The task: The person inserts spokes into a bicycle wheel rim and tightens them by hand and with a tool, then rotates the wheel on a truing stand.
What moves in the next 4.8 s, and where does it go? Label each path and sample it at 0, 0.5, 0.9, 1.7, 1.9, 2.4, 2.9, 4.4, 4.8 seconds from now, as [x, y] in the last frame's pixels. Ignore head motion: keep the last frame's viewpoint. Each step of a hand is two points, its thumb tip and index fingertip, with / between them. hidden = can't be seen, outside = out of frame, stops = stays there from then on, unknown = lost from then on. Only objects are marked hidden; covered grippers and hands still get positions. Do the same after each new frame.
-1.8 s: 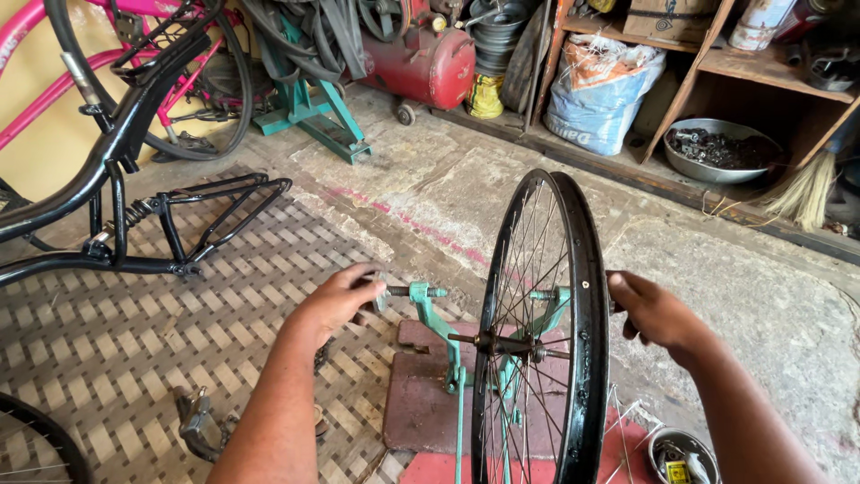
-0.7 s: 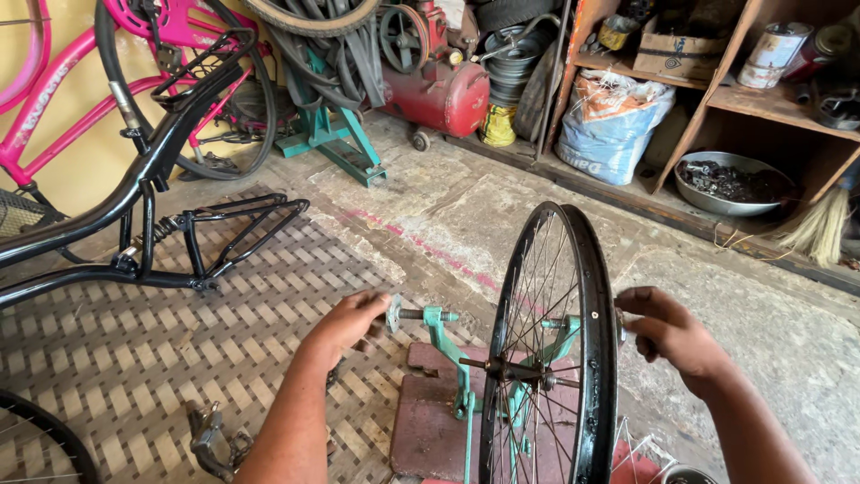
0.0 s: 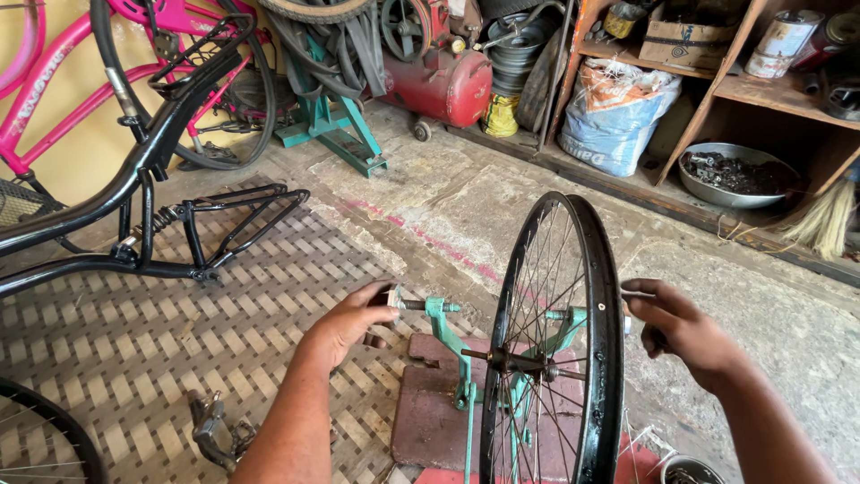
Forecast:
left hand: [396, 310]/[387, 286] [394, 293]/[396, 293] [392, 298]/[391, 285] [396, 300]/[390, 287] [391, 286]/[391, 295] [387, 286]/[391, 288] [394, 301]/[394, 282] [382, 277]/[386, 305] [409, 233]/[408, 246]
right hand: [636, 306]/[624, 292] [635, 320]/[624, 293] [639, 304]/[624, 294] [630, 300]/[623, 297] [633, 298]/[631, 295] [630, 308]/[619, 296] [635, 297]/[629, 300] [654, 305]/[641, 290] [680, 242]/[661, 251]

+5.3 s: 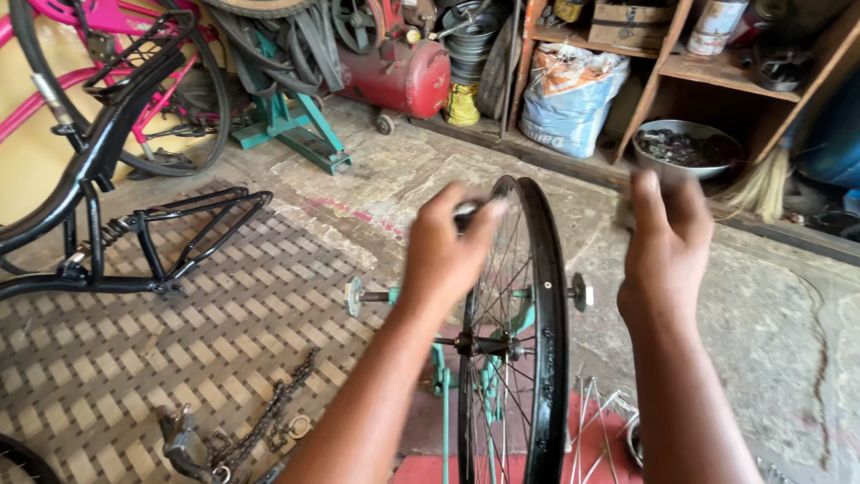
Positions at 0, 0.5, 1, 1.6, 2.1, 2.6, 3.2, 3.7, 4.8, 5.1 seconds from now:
black spoked bicycle wheel: [508, 344] [508, 344] [508, 344] [508, 344] [508, 344] [508, 344] [508, 344] [513, 350] [492, 369] [492, 370]
left hand: [500, 213]/[490, 214] [414, 285]/[404, 284] [419, 289]/[410, 287] [419, 289]/[411, 289] [420, 287]/[412, 287] [421, 287]/[414, 290] [421, 288]/[416, 285] [398, 208]/[419, 207] [343, 291]/[346, 295] [340, 293]/[344, 292]
right hand: [645, 175]/[634, 170] [567, 285]/[543, 262] [588, 297]/[562, 282] [567, 300]/[560, 265] [572, 308]/[553, 275] [546, 303]/[547, 289] [558, 301]/[549, 282] [496, 234]/[495, 184] [461, 228]/[474, 211] [460, 231]/[474, 214]

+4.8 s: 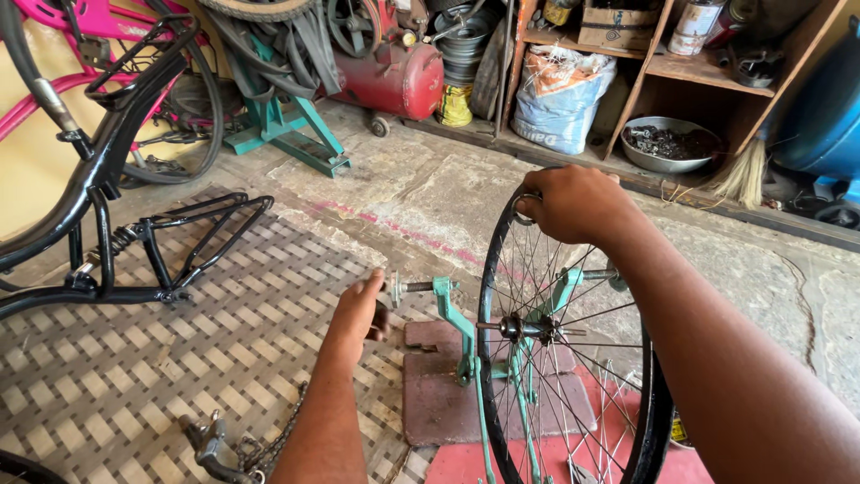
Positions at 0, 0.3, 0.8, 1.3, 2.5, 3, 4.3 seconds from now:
ring-shaped metal spoke wrench: [524, 212] [523, 214] [523, 215] [524, 213] [523, 214] [525, 215] [641, 153]
left hand: [392, 274]/[387, 280] [389, 276]/[385, 277] [378, 282]/[374, 281] [388, 298]/[372, 275] [386, 294]/[367, 271] [378, 280]/[371, 278] [364, 285]/[360, 284]
right hand: [519, 205]/[525, 191] [517, 208]/[525, 194] [517, 211]/[528, 199] [517, 210]/[527, 194] [517, 210]/[526, 199] [519, 213]/[527, 200] [583, 197]/[601, 164]

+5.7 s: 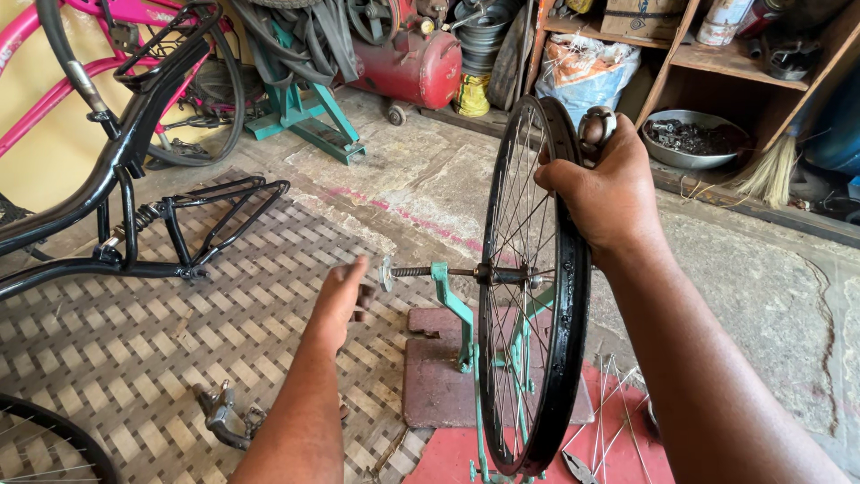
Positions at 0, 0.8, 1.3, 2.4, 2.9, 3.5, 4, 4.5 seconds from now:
black spoked bicycle wheel: [529, 278] [518, 273] [486, 261] [458, 263] stops
truing stand screw with metal knob: [391, 273] [394, 252] stops
truing stand screw with metal knob: [606, 262] [606, 262] [606, 262] [617, 259] [612, 267] [619, 263] [616, 268] [625, 263]
ring-shaped metal spoke wrench: [597, 126] [575, 123] hidden [549, 365] stops
left hand: [371, 260]/[373, 271] [486, 282]/[485, 224] [516, 270]/[488, 223] [491, 270]/[471, 225] [494, 265]/[465, 223] stops
right hand: [542, 170]/[571, 131] [522, 154]/[552, 123] [623, 331]/[632, 342] [631, 254]/[621, 240] [636, 242]/[619, 242] [630, 249]/[622, 239] [628, 248]/[613, 265] [633, 259]/[624, 242]

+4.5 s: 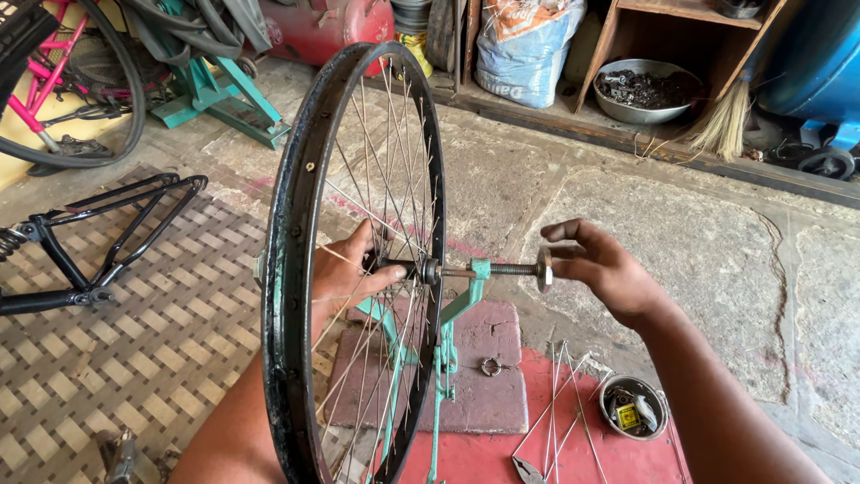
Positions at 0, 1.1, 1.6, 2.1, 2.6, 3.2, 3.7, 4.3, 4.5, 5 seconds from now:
black spoked bicycle wheel: [363, 269] [360, 269] [362, 269] [364, 271] [391, 277] [426, 271] [423, 269] [412, 272] [402, 274] [389, 276]
truing stand screw with metal knob: [259, 269] [259, 269] [259, 269] [259, 269] [259, 269] [243, 275] [253, 269] [232, 272] [238, 276] [246, 276]
left hand: [400, 273]/[365, 222] [399, 275]/[366, 223] [398, 276]/[367, 228] [401, 275]/[367, 223] [263, 246]/[244, 202] [256, 267]/[250, 239] [261, 263]/[260, 241] [229, 281]/[244, 248] [241, 250]/[261, 272] [245, 247]/[263, 273]
right hand: [554, 264]/[546, 238] [562, 247]/[549, 248] [545, 268]/[546, 235] [482, 286]/[485, 247] [447, 290]/[456, 281] [471, 283]/[454, 270] [469, 283]/[464, 274] [448, 282]/[459, 280] [438, 284]/[447, 278] [435, 285]/[451, 281]

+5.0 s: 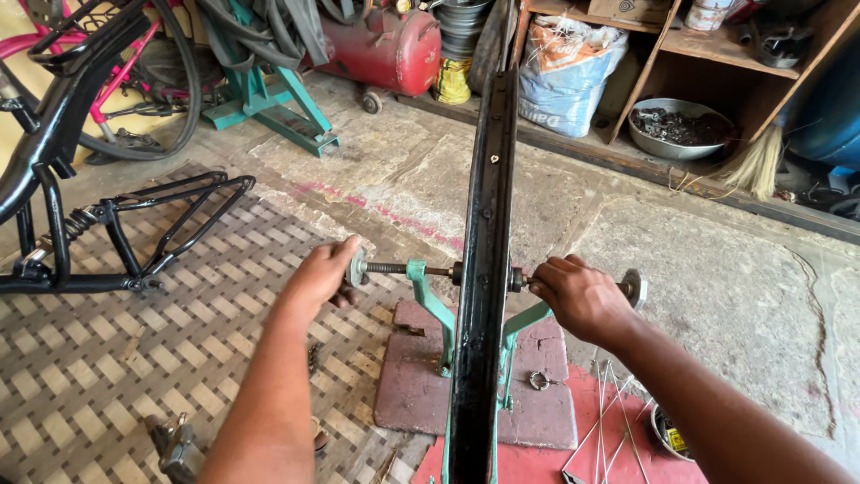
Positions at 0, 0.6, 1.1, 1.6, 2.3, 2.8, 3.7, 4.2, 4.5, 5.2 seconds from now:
black spoked bicycle wheel: [484, 277] [473, 275] stops
truing stand screw with metal knob: [359, 266] [358, 264] [363, 265] [377, 259] [377, 259] [371, 265] stops
left hand: [360, 239]/[364, 266] [355, 238]/[362, 262] [361, 250]/[372, 244] [465, 302]/[462, 258] [489, 269]/[460, 221] [368, 257]/[366, 252] [498, 262]/[483, 244] [492, 264]/[475, 250] [487, 260]/[471, 233] [484, 261]/[466, 263]
right hand: [532, 287]/[543, 285] [531, 283]/[542, 285] [535, 282]/[545, 283] [549, 280]/[551, 278] [542, 282]/[550, 280] [542, 278]/[549, 281] [543, 276]/[545, 275] [565, 279]/[557, 277] [558, 278]/[547, 268] [619, 233]/[615, 232]

